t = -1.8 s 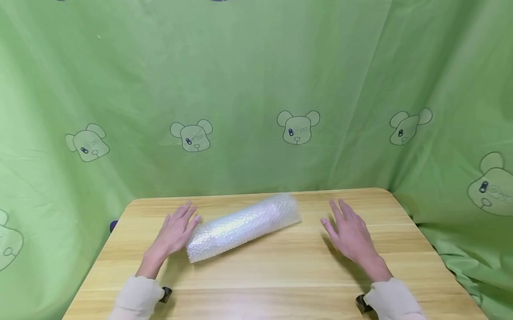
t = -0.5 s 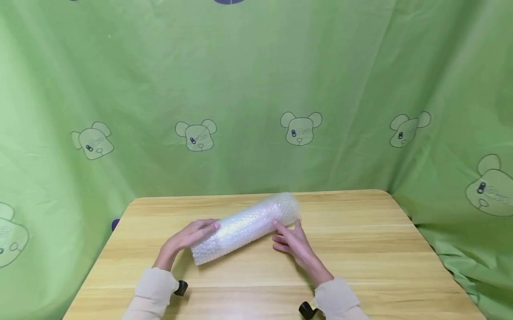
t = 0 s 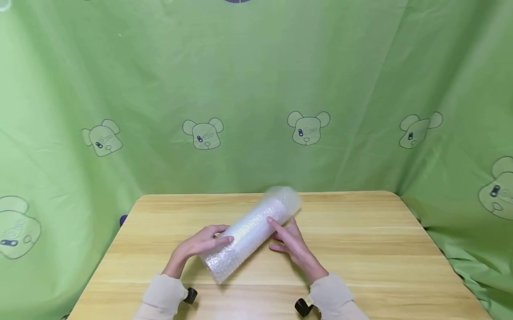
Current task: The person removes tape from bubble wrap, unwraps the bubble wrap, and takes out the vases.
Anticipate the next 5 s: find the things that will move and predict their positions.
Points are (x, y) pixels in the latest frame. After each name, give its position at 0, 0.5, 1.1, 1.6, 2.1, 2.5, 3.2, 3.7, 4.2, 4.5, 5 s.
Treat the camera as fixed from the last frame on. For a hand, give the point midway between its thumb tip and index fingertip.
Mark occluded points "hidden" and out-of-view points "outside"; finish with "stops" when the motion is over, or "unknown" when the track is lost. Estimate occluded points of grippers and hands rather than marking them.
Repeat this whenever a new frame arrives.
clear bubble wrap sheet: (251, 233) (257, 242) (270, 242) (274, 241) stops
white ribbed vase: (257, 227) (262, 228) (270, 227) (274, 227) stops
left hand: (245, 232) (261, 236) (278, 232) (279, 227) stops
right hand: (294, 217) (284, 213) (291, 216) (294, 220) (296, 220) (298, 222) (295, 214) (280, 222) (276, 223) (277, 223) (283, 222)

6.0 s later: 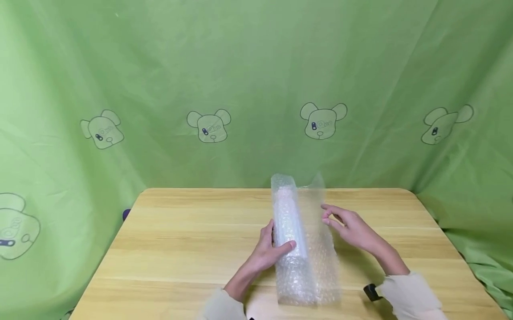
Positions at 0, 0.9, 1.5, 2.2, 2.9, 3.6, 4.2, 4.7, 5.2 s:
white ribbed vase: (288, 224) (293, 225) (295, 227) (294, 226) (290, 229) (284, 228) (277, 229) (282, 230) (277, 230)
left hand: (293, 228) (297, 230) (298, 231) (293, 229) (290, 223) (297, 232) (281, 231) (299, 238) (293, 239)
right hand: (335, 221) (350, 236) (339, 224) (331, 240) stops

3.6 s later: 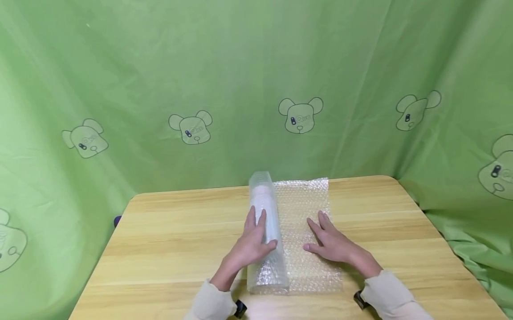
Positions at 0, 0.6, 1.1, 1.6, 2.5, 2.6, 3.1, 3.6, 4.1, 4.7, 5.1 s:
clear bubble wrap sheet: (291, 234) (287, 234) (289, 235) (288, 233) (277, 234) (274, 234) (267, 234) stops
left hand: (282, 224) (267, 224) (285, 229) (279, 231) (235, 223) (230, 225) (207, 229) (220, 221) (241, 230) (244, 234) (245, 235)

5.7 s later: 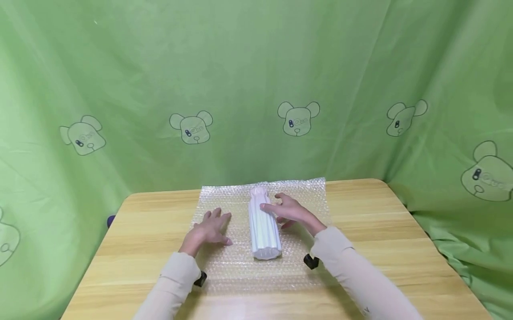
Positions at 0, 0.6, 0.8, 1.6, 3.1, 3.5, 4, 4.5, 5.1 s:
clear bubble wrap sheet: (265, 234) (265, 234) (266, 233) (267, 237) (269, 254) stops
white ribbed vase: (263, 223) (264, 221) (265, 221) (276, 200) (279, 153) (276, 159) (275, 163) (272, 167) (272, 169)
left hand: (244, 226) (247, 223) (248, 221) (249, 223) (251, 237) stops
right hand: (282, 199) (273, 209) (274, 208) (285, 184) (287, 145) (285, 152) (284, 158) (283, 162) (282, 165)

